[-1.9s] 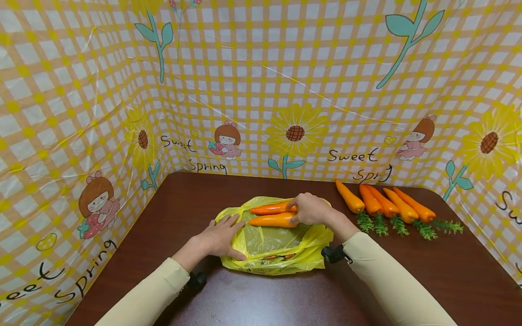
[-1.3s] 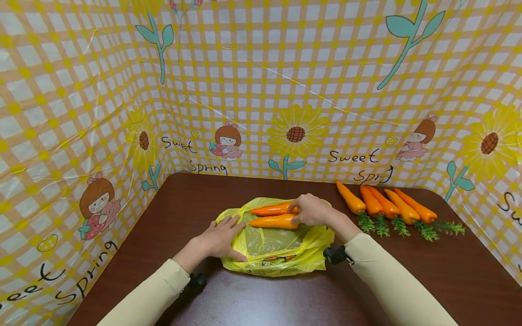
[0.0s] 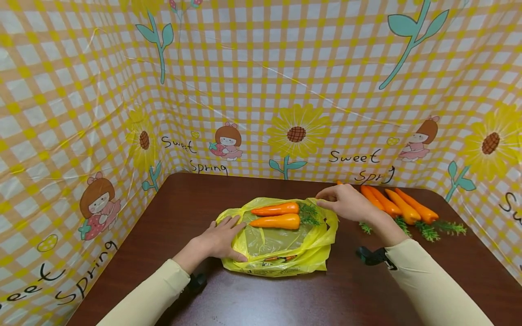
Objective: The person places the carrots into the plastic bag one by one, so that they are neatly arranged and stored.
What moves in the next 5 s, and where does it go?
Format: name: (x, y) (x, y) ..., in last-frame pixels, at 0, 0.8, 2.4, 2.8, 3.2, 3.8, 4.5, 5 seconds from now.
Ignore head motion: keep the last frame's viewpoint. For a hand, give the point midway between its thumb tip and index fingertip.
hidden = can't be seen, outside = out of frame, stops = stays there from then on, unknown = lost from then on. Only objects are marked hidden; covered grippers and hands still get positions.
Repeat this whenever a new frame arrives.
right hand: (329, 200) (349, 188) (367, 198) (368, 208) (366, 209) stops

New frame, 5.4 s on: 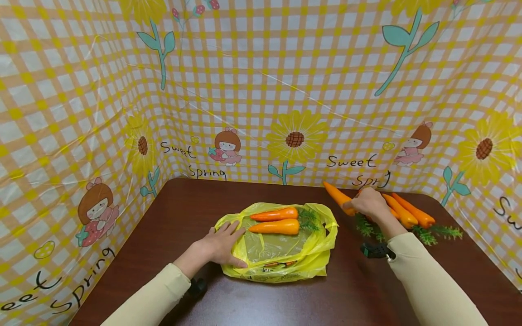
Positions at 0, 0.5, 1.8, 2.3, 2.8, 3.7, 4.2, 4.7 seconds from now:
plump light orange carrot: (340, 198) (336, 194) (320, 192) (305, 199) (289, 213) (272, 232) (272, 237) (273, 239)
right hand: (363, 206) (359, 204) (343, 195) (331, 200) (318, 212) (300, 230) (300, 235) (299, 234)

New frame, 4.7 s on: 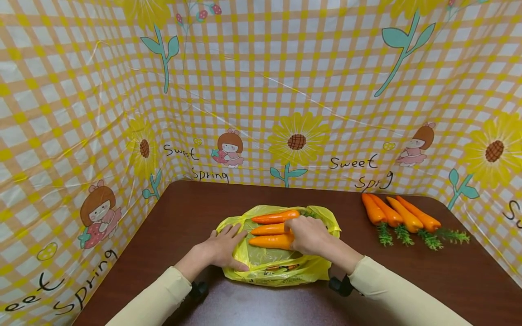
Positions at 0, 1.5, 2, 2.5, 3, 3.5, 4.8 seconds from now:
right hand: (301, 237) (302, 222) (307, 213) (303, 210) (301, 210) (301, 209) (332, 190)

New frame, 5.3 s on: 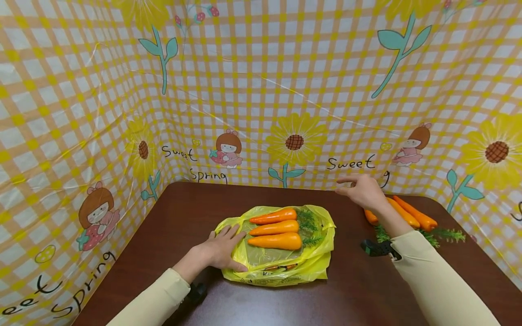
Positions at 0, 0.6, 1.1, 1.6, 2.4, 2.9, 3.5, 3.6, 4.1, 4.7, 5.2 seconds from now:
ridged dark orange carrot: (371, 216) (371, 216) (371, 216) (371, 216) (367, 207) (366, 208) (363, 210) (362, 210) (359, 206) (350, 201) (334, 201)
right hand: (348, 185) (365, 186) (375, 191) (382, 200) (381, 210) (383, 211) (380, 218) (381, 218) (379, 216) (367, 211) (353, 206)

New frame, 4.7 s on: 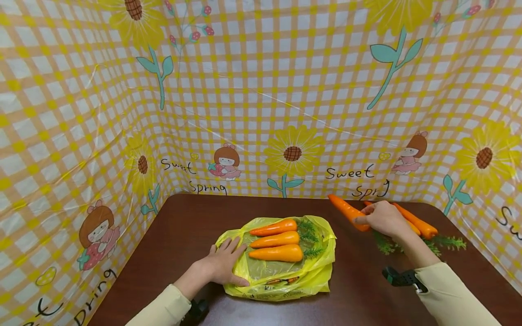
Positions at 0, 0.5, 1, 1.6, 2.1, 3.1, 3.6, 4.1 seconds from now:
ridged dark orange carrot: (349, 212) (332, 213) (311, 216) (291, 223) (279, 232) (272, 254) (272, 259) (272, 264)
right hand: (367, 220) (353, 216) (333, 218) (317, 222) (306, 230) (299, 251) (300, 256) (305, 264)

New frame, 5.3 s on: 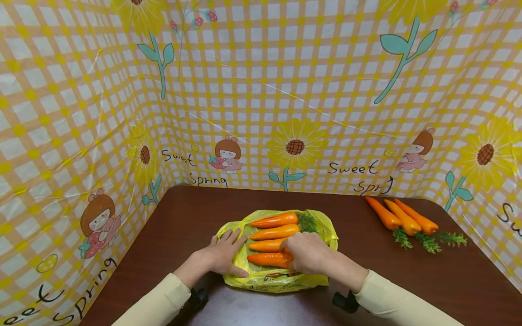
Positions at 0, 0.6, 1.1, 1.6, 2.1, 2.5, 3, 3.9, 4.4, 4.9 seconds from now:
right hand: (299, 258) (307, 231) (324, 212) (340, 199) (356, 194) (367, 193) (377, 195) (392, 206) (397, 218) (400, 219)

